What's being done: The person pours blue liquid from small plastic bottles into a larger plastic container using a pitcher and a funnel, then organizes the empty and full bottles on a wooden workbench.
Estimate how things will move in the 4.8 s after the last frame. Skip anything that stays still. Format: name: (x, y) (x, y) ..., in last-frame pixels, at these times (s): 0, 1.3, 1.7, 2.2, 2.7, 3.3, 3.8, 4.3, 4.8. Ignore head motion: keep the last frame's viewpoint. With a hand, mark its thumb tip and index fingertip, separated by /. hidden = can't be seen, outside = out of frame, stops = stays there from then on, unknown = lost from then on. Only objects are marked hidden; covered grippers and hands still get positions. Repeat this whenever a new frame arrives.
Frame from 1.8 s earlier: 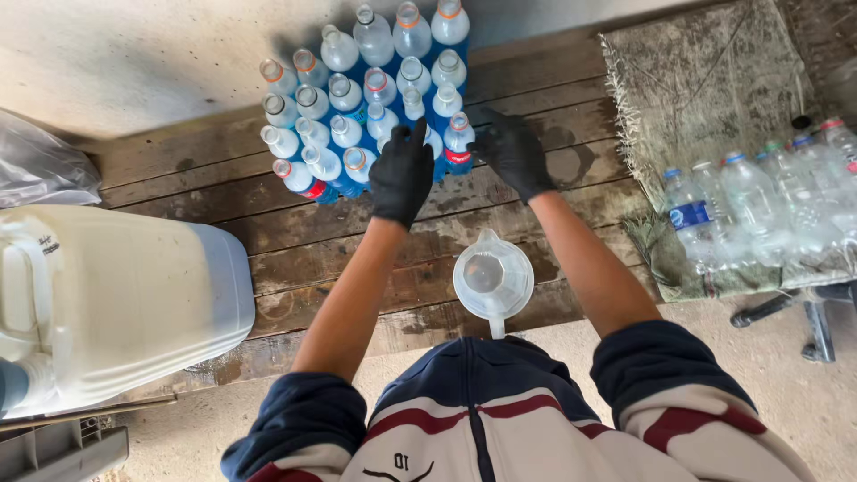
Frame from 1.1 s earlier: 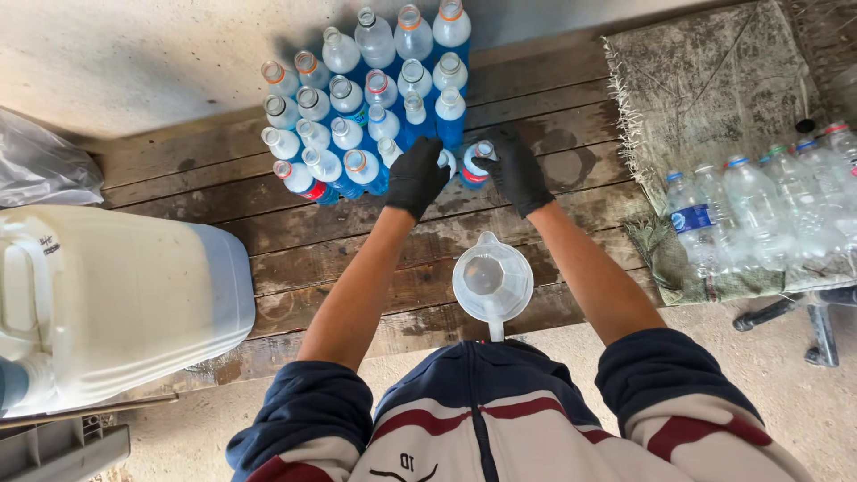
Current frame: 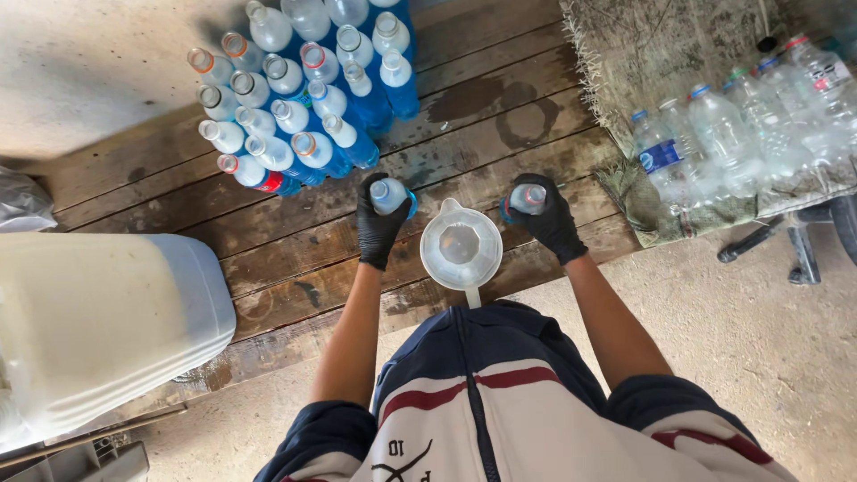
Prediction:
plastic bottle with red Coca-Cola label: (524, 202) (553, 250) (568, 249) (577, 243) (579, 241) (581, 248) (582, 246) (580, 242) (578, 239)
clear plastic bottle with blue neck ring: (391, 199) (376, 278) (374, 280) (372, 272) (364, 280) (360, 276) (359, 272) stops
left hand: (411, 198)/(381, 173) (385, 287)/(377, 257) (382, 304)/(373, 252) (375, 292)/(371, 251) (360, 295)/(366, 258) (352, 291)/(364, 256) (348, 276)/(366, 250) (346, 267)/(371, 238) (348, 265)/(372, 235)
right hand: (505, 208)/(524, 176) (551, 277)/(541, 237) (567, 282)/(562, 241) (587, 281)/(568, 234) (588, 280)/(571, 236) (588, 289)/(570, 242) (595, 291)/(574, 239) (591, 288)/(575, 239) (588, 279)/(579, 235)

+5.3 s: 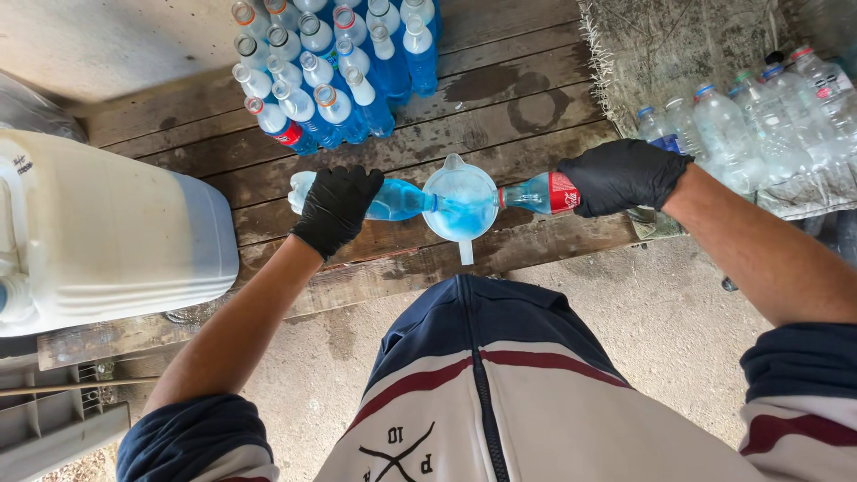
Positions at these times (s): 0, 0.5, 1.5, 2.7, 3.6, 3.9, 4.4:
plastic bottle with red Coca-Cola label: (570, 191) (570, 190) (565, 191) (552, 193) (551, 218) (581, 231) (757, 140)
clear plastic bottle with blue neck ring: (359, 197) (360, 190) (369, 177) (385, 168) (400, 172) (452, 172) (683, 111)
left hand: (359, 189)/(377, 174) (372, 173)/(369, 179) (391, 154)/(388, 172) (411, 158)/(415, 162) (403, 176)/(435, 157) (449, 187)/(457, 135) (716, 125)/(649, 103)
right hand: (574, 232)/(570, 188) (571, 228)/(566, 184) (557, 221)/(552, 177) (522, 214)/(518, 168) (525, 230)/(527, 184) (567, 249)/(570, 200) (763, 150)/(803, 112)

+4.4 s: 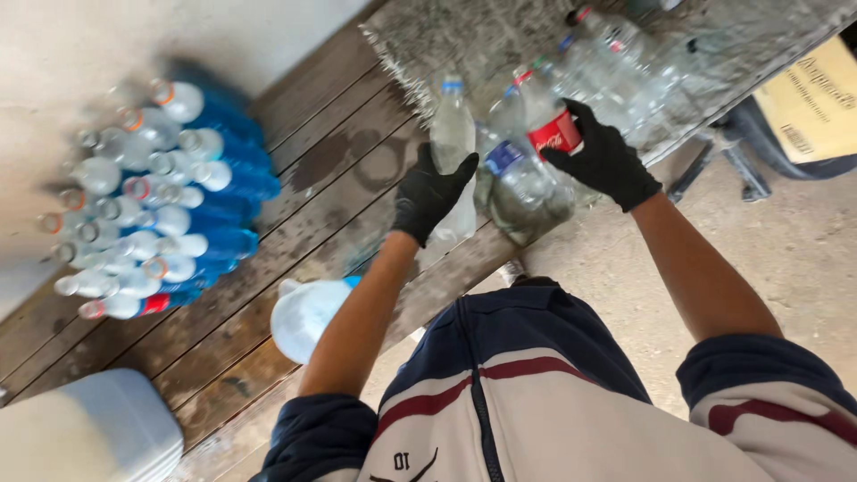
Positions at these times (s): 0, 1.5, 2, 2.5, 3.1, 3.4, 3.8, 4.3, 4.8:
plastic bottle with red Coca-Cola label: (553, 131) (635, 49) stops
clear plastic bottle with blue neck ring: (454, 154) (595, 68) stops
left hand: (484, 160)/(432, 149) (515, 149)/(473, 151) (529, 158)/(481, 151) (531, 154)/(482, 148) (528, 155)/(480, 150) (530, 152)/(479, 152) (496, 208)/(453, 202) (291, 371)/(287, 346) (163, 270)/(131, 260)
right hand: (547, 154)/(565, 104) (657, 45)/(673, 2) (621, 137)/(610, 79) (630, 167)/(607, 116) (618, 151)/(593, 128) (618, 161)/(595, 130) (547, 246)/(530, 207) (370, 285)/(351, 263) (360, 282)/(350, 269)

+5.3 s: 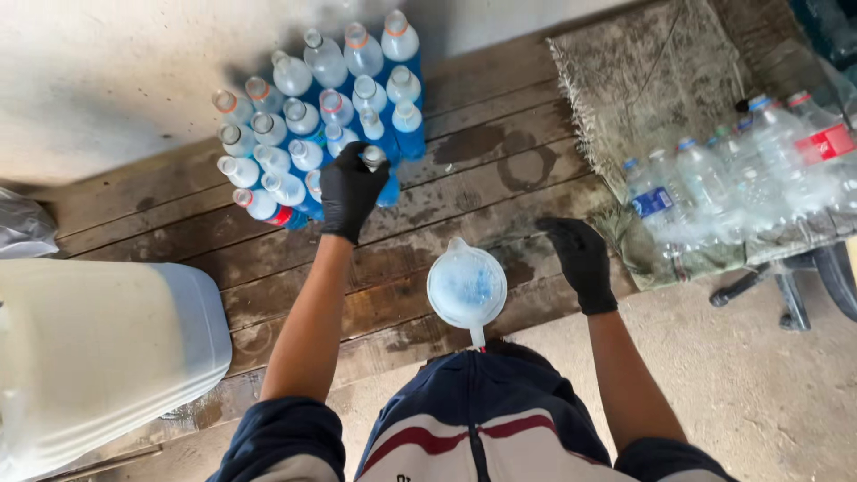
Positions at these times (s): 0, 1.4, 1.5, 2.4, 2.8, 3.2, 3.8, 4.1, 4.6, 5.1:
clear bottle with orange neck ring: (320, 185) (345, 200) (355, 213) (371, 242) (385, 277) (376, 278) (371, 285) (371, 279) (368, 266) (371, 257)
clear long-necked glass bottle: (380, 175) (583, 248) (585, 255) (565, 261) (556, 283) (567, 283) (568, 281) (575, 279) (580, 264) (564, 250)
left hand: (385, 163)/(371, 151) (351, 192)/(332, 180) (359, 206)/(340, 191) (393, 243)/(365, 228) (398, 290)/(385, 257) (380, 270)/(387, 261) (384, 266)/(389, 265) (380, 266)/(389, 268) (383, 249)/(386, 259) (380, 243)/(388, 254)
right hand: (542, 222)/(544, 216) (543, 262)/(568, 222) (548, 277)/(574, 237) (541, 296)/(560, 251) (565, 321)/(558, 268) (585, 319)/(574, 278) (588, 318)/(581, 283) (591, 316)/(584, 278) (603, 305)/(592, 259) (590, 282)/(577, 239)

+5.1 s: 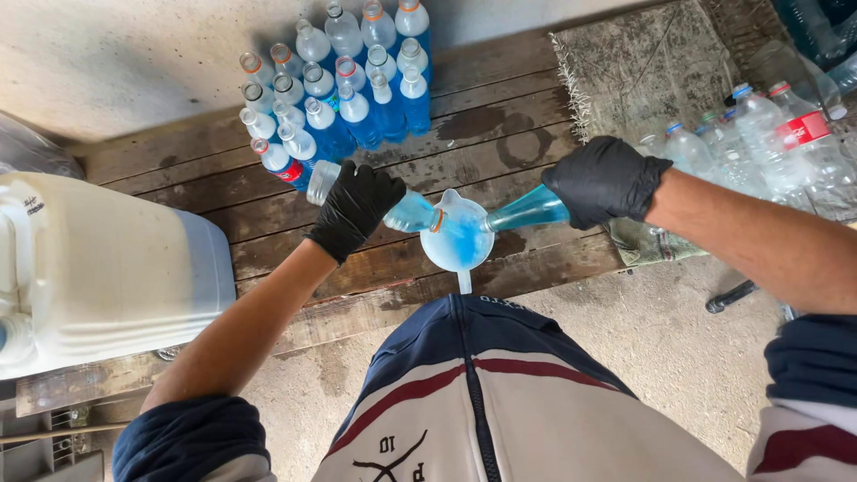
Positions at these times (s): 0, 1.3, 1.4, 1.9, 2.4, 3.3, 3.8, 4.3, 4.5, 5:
clear bottle with orange neck ring: (374, 198) (355, 167) (355, 165) (365, 156) stops
clear long-necked glass bottle: (550, 204) (482, 139) (455, 128) (394, 144) stops
translucent plastic pitcher: (457, 234) (457, 234) (457, 234) (457, 234) (457, 234) (457, 234) (458, 241) (455, 246) (445, 251) (367, 260)
left hand: (383, 185)/(390, 193) (378, 184)/(346, 154) (379, 182)/(341, 154) (388, 167)/(358, 146) (384, 184)/(349, 163) (352, 280)/(318, 264) (380, 288)/(362, 260) (308, 319)/(286, 296) (285, 343)/(264, 318) (159, 408)/(129, 396)
right hand: (572, 229)/(561, 189) (475, 168)/(482, 130) (445, 157)/(450, 129) (389, 164)/(395, 134) (403, 164)/(409, 127) (494, 270)/(478, 270) (465, 276)/(471, 275) (510, 265)/(499, 271) (511, 257)/(493, 261) (463, 249)/(444, 265)

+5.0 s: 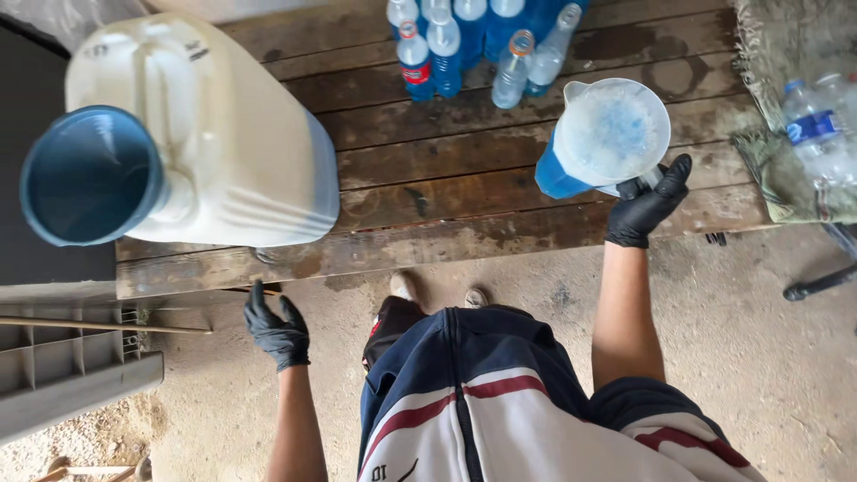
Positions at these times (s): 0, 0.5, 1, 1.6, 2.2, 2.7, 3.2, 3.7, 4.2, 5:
translucent plastic pitcher: (605, 137) (458, 130) (296, 149) (178, 130) (188, 117) (184, 115) (176, 108) (146, 114) (109, 122) (89, 123)
left hand: (281, 297)/(256, 280) (24, 291)/outside outside outside outside outside outside outside outside outside
right hand: (695, 146)/(651, 168) (571, 130)/(563, 174) (423, 121)/(428, 160) (295, 57)/(310, 107) (255, 11)/(296, 51) (236, 4)/(276, 48) outside/(277, 51) (179, 6)/(246, 64) (140, 7)/(214, 75) (115, 13)/(188, 63)

